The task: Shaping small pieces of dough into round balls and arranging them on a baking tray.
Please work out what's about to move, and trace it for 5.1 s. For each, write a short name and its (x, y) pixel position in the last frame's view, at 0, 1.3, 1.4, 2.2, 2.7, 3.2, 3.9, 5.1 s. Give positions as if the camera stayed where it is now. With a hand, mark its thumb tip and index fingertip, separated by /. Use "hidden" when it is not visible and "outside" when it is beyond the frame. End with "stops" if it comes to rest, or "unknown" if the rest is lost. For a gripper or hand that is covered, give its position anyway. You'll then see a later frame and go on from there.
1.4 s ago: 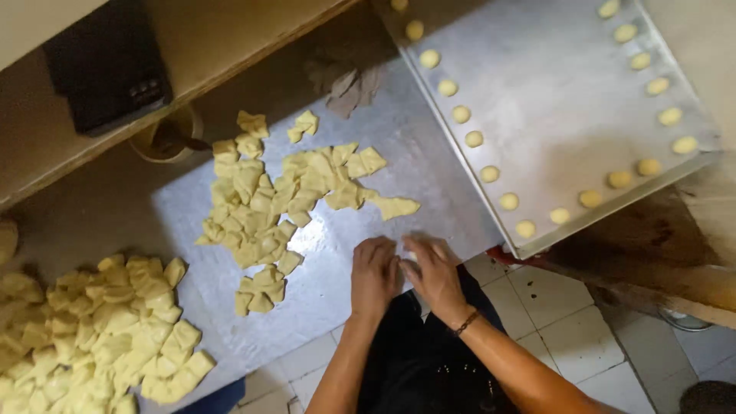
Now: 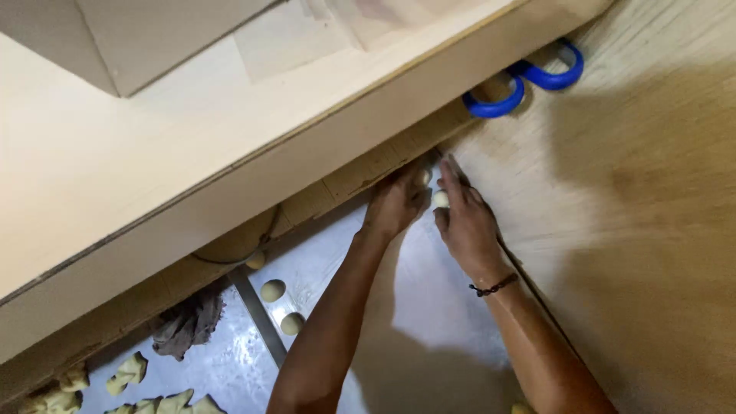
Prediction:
small dough ball: (424, 178) (368, 225) (368, 236) stops
small dough ball: (440, 200) (394, 247) stops
right hand: (440, 212)/(447, 162) (426, 222)/(408, 190) (419, 223)/(410, 195) outside outside outside outside outside

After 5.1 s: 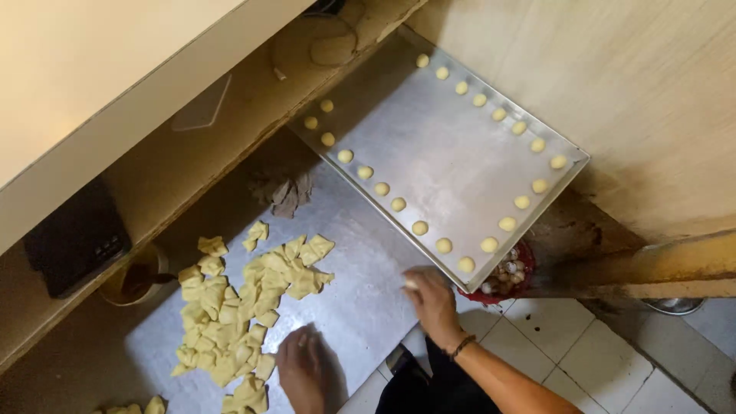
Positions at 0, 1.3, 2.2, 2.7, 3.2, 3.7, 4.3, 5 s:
small dough piece: (411, 284) hidden hidden (380, 305) (403, 230) hidden hidden hidden
small dough piece: hidden hidden hidden (331, 322) (357, 267) (389, 32) hidden hidden
left hand: (324, 343)/(320, 328) (339, 342)/(337, 329) (349, 329)/(347, 319) (359, 332)/(325, 313) (366, 290)/(333, 273) (397, 98)/(368, 76) (384, 70)/(375, 67) (377, 247)/(367, 238)
right hand: (394, 305)/(391, 293) (383, 321)/(380, 313) (382, 304)/(377, 289) (383, 321)/(381, 286) (403, 253)/(403, 221) (411, 15)/outside (397, 19)/outside (367, 77)/(364, 62)

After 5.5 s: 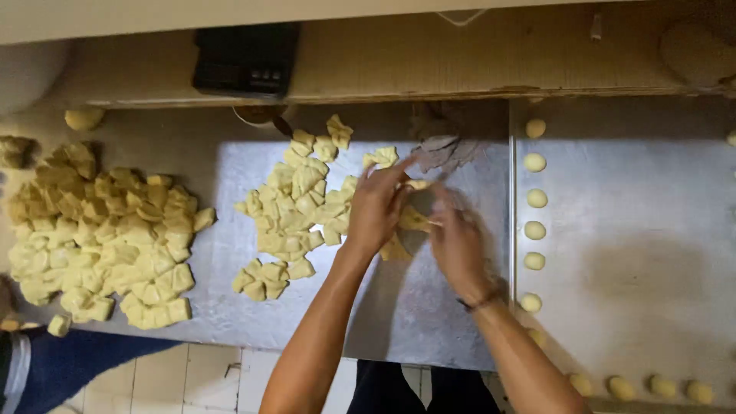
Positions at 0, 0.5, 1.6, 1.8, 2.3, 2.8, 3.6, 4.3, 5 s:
small dough piece: (419, 221) hidden hidden hidden (456, 298) (436, 301) (441, 296) (447, 292) (438, 287)
small dough piece: (416, 185) hidden hidden hidden (367, 258) hidden hidden hidden hidden
left hand: (407, 197)/(413, 166) (355, 305)/(360, 293) (384, 281)/(390, 273) (372, 279)/(377, 271) (369, 274)/(376, 262) (376, 277)/(386, 269) (395, 296)/(404, 285) (389, 273)/(396, 264) (389, 275)/(395, 268)
right hand: (439, 226)/(444, 186) (448, 309)/(447, 297) (406, 314)/(409, 306) (419, 319)/(420, 312) (447, 305)/(453, 294) (434, 309)/(437, 298) (425, 311)/(432, 301) (433, 297)/(441, 281) (440, 289)/(454, 272)

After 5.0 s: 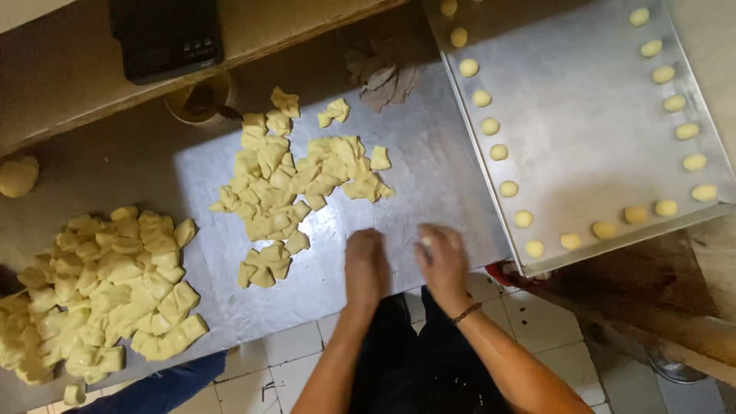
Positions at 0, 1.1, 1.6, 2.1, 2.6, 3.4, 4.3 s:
small dough piece: (424, 241) (496, 153) hidden hidden hidden hidden hidden
stretchy dough piece: hidden hidden hidden hidden hidden (413, 261) (414, 235)
left hand: (374, 247)/(377, 239) (434, 195)/(412, 153) (486, 36)/(486, 7) (492, 43)/(494, 12) (420, 239)/(419, 235) (371, 290)/(370, 271) (363, 265)/(365, 260)
right hand: (425, 242)/(432, 222) (484, 168)/(516, 120) (534, 1)/outside (505, 35)/(506, 15) (478, 131)/(478, 107) (454, 250)/(459, 221) (453, 227)/(448, 214)

